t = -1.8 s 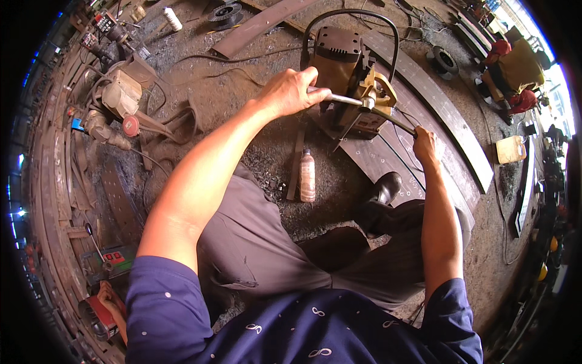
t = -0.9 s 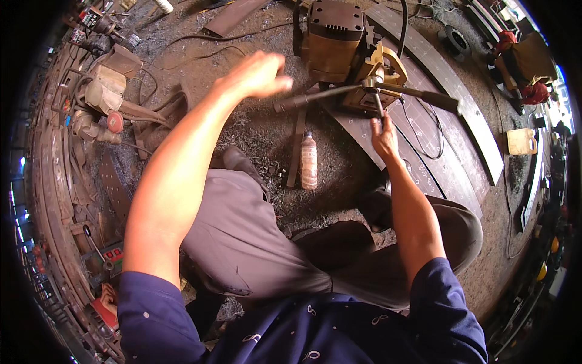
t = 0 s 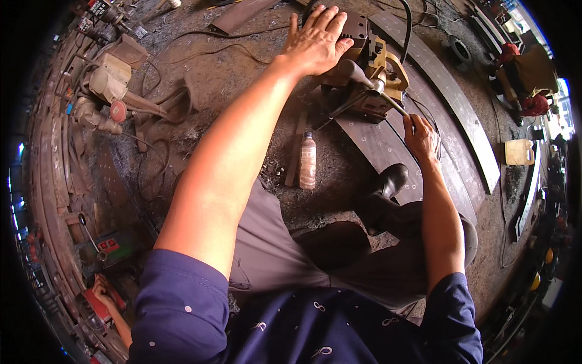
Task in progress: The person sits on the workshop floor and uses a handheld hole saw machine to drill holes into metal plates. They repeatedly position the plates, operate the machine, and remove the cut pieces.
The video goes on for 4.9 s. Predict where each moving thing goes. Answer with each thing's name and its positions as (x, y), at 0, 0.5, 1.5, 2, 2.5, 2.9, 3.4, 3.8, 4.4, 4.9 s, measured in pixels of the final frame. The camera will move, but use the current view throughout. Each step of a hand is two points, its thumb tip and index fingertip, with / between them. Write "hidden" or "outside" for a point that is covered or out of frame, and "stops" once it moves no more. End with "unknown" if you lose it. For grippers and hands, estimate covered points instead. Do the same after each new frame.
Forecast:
left hand: (351, 41)/(340, 12) (350, 42)/(343, 11) (349, 112)/(346, 112) (376, 115)/(367, 117) (382, 111)/(369, 111) (383, 110)/(370, 111) (383, 109)/(370, 111) (385, 109)/(370, 112) (292, 76)/(279, 81) (339, 46)/(308, 28)
right hand: (407, 118)/(412, 120) (408, 117)/(412, 118) (407, 116)/(412, 121) (407, 117)/(412, 121) (407, 117)/(412, 121) (409, 117)/(414, 119) (408, 116)/(413, 119) (409, 118)/(414, 122) (404, 109)/(413, 112) (321, 147)/(327, 148)

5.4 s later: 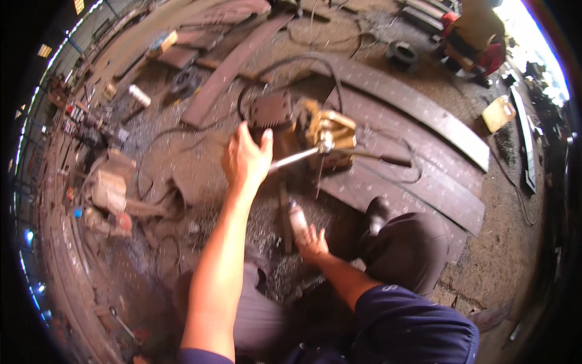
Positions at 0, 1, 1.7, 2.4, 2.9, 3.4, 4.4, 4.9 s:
yellow magnetic drill with feed handles: (302, 130) (303, 133) (298, 134) (294, 141) (307, 134) (303, 135) stops
clear plastic coolant bottle: (299, 225) (309, 224) (306, 217) (307, 240) stops
left hand: (266, 133)/(242, 124) (261, 137)/(239, 129) (261, 138)/(240, 131) (267, 132)/(251, 128) (266, 136)/(255, 135) (262, 138)/(255, 143) stops
right hand: (301, 252)/(298, 238) (304, 228)/(316, 221) (302, 218)/(312, 214) (321, 210)/(328, 197) (384, 152)/(395, 152) (386, 159)/(398, 155) stops

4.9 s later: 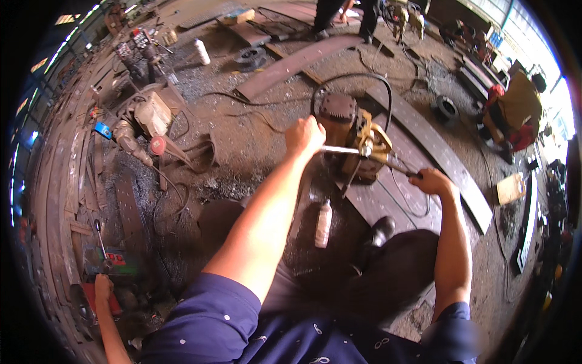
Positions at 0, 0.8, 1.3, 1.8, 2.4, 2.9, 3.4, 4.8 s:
left hand: (321, 125)/(313, 128) (322, 125)/(314, 128) (319, 128)/(311, 131) (319, 129)/(310, 132) (318, 128)/(309, 132) (317, 129)/(308, 132) (317, 129)/(307, 130) (298, 190)/(296, 198)
right hand: (412, 181)/(421, 182) (414, 181)/(424, 182) (411, 183)/(419, 183) (411, 183)/(419, 182) (411, 182)/(420, 182) (412, 182)/(421, 182) (411, 180)/(422, 181) (324, 146)/(325, 146)

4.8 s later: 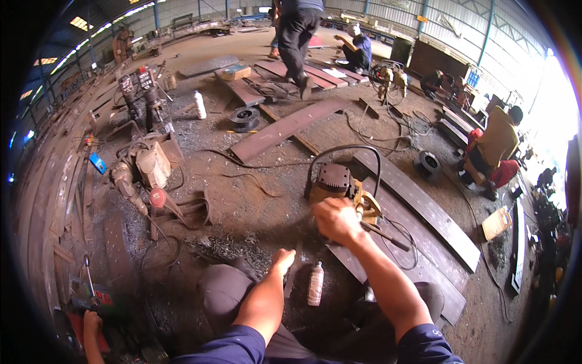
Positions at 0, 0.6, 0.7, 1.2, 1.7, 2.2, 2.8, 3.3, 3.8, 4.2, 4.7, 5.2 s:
yellow magnetic drill with feed handles: (346, 198) (350, 200) (349, 197) (344, 205) (345, 206) (338, 200) (335, 199) (341, 199) (358, 201) (352, 199) (354, 205) (365, 205)
thin flat metal strip: (292, 276) (292, 276) (292, 276) (293, 265) (291, 262) (292, 248) (281, 255) hidden hidden hidden hidden hidden
left hand: (291, 253)/(288, 260) (293, 279)/(286, 278) (293, 279)/(286, 277) (288, 285)/(284, 282) (288, 277)/(286, 280) (300, 257)/(302, 263) (288, 270)/(292, 270) (300, 264)/(293, 270) (336, 179)/(331, 180) (326, 181)/(317, 178) (330, 184)/(323, 183) (345, 193)/(335, 194)
right hand: (322, 215)/(322, 215) (388, 248)/(403, 239) (379, 251)/(393, 243) (347, 250)/(369, 236) (346, 250)/(366, 236) (345, 249)/(365, 235) (344, 250)/(363, 237) (373, 250)/(377, 247) (364, 259)/(371, 258) (365, 261)/(366, 258) (372, 262)/(377, 258) (392, 266)/(394, 263)

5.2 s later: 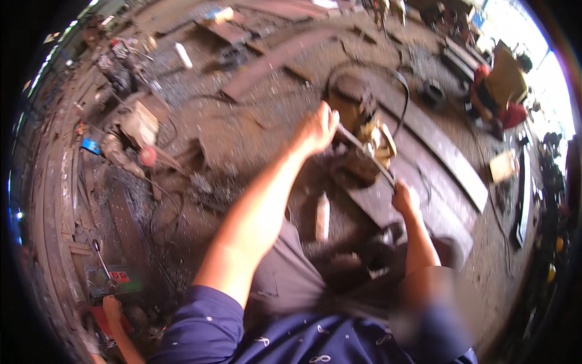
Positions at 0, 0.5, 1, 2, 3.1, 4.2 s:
left hand: (337, 113)/(327, 116) (333, 109)/(322, 110) (332, 105)/(320, 105) (326, 102)/(317, 106) (307, 141)/(303, 136) (344, 117)/(338, 101)
right hand: (395, 194)/(397, 191) (386, 200)/(388, 197) (386, 200)/(387, 199) (413, 183)/(393, 190) (389, 192)/(393, 188) (389, 191)/(393, 189)

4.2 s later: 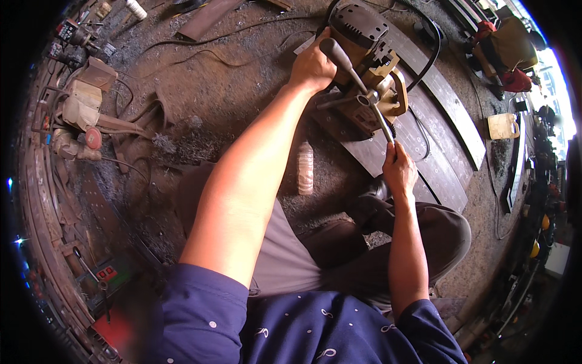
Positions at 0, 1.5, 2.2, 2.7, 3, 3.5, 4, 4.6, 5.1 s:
left hand: (335, 49)/(327, 29) (341, 61)/(328, 35) (340, 101)/(334, 92) (360, 117)/(341, 100) (369, 131)/(361, 120) (388, 131)/(384, 131) (387, 132)/(382, 128) (247, 10)/(268, 18) (323, 1)/(302, 1)
right hand: (392, 145)/(395, 142) (390, 142)/(392, 143) (388, 143)/(391, 145) (392, 144)/(393, 146) (392, 143)/(394, 143) (393, 145)/(395, 146) (392, 144)/(395, 144) (370, 130)/(378, 126) (297, 172)/(317, 168)

